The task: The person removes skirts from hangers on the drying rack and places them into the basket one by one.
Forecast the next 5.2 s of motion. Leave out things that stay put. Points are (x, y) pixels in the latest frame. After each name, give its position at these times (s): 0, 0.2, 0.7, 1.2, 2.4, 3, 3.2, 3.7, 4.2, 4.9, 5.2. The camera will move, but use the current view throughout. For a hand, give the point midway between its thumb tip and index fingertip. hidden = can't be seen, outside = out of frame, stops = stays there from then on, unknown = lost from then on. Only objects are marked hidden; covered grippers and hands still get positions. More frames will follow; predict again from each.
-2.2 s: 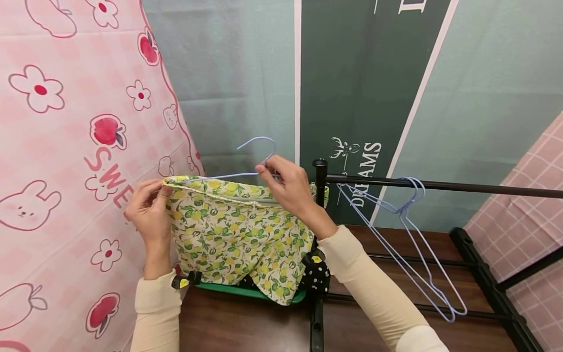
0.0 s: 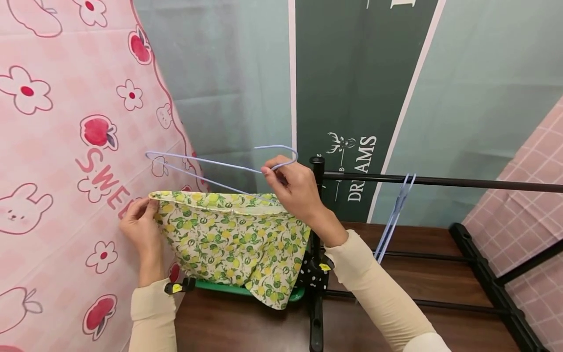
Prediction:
lemon-print skirt: (238, 242) (237, 245) (242, 245) (245, 246) (258, 254) (251, 250) stops
light blue wire hanger: (251, 179) (252, 180) (255, 180) (262, 179) (265, 187) (272, 193) (278, 192) (296, 199) (313, 199) (325, 203) (331, 205)
left hand: (154, 196) (157, 195) (172, 193) (198, 194) (268, 228) (277, 240) (277, 238) (281, 234) (290, 230) (314, 217) (319, 213)
right hand: (268, 172) (268, 173) (272, 173) (277, 172) (281, 178) (288, 183) (293, 182) (310, 186) (327, 186) (341, 185) (348, 188)

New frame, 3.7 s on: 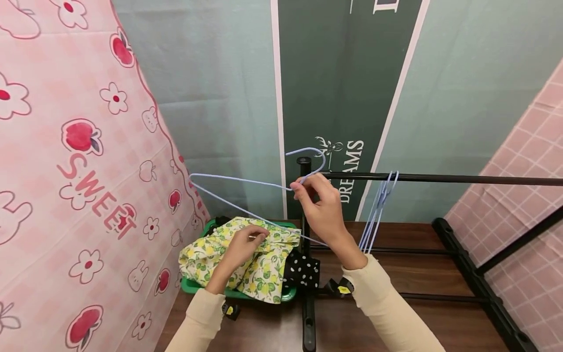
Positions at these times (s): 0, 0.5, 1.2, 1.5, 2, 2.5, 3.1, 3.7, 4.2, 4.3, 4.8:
light blue wire hanger: (286, 202) (302, 203) (314, 206) (320, 208) (331, 211) (344, 215) (357, 218) (371, 221) (384, 224) (386, 224) (392, 223)
left hand: (272, 237) (280, 233) (304, 219) (309, 216) (313, 211) stops
right hand: (299, 189) (317, 190) (330, 189) (337, 192) (347, 197) (361, 204) (378, 207) (396, 209) (412, 211) (415, 210) (420, 210)

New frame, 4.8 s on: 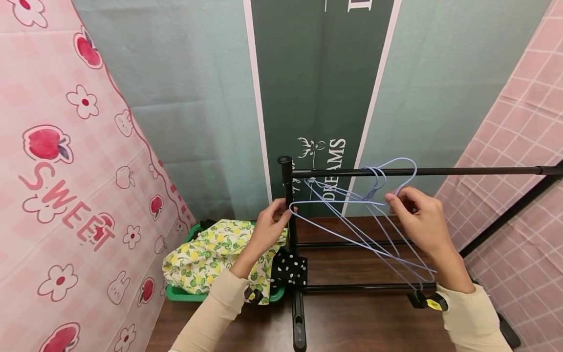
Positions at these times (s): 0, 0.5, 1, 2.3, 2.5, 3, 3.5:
light blue wire hanger: (374, 218) (377, 218) (368, 216) (352, 219) (349, 222) stops
right hand: (399, 204) (403, 204) (387, 204) (359, 206) stops

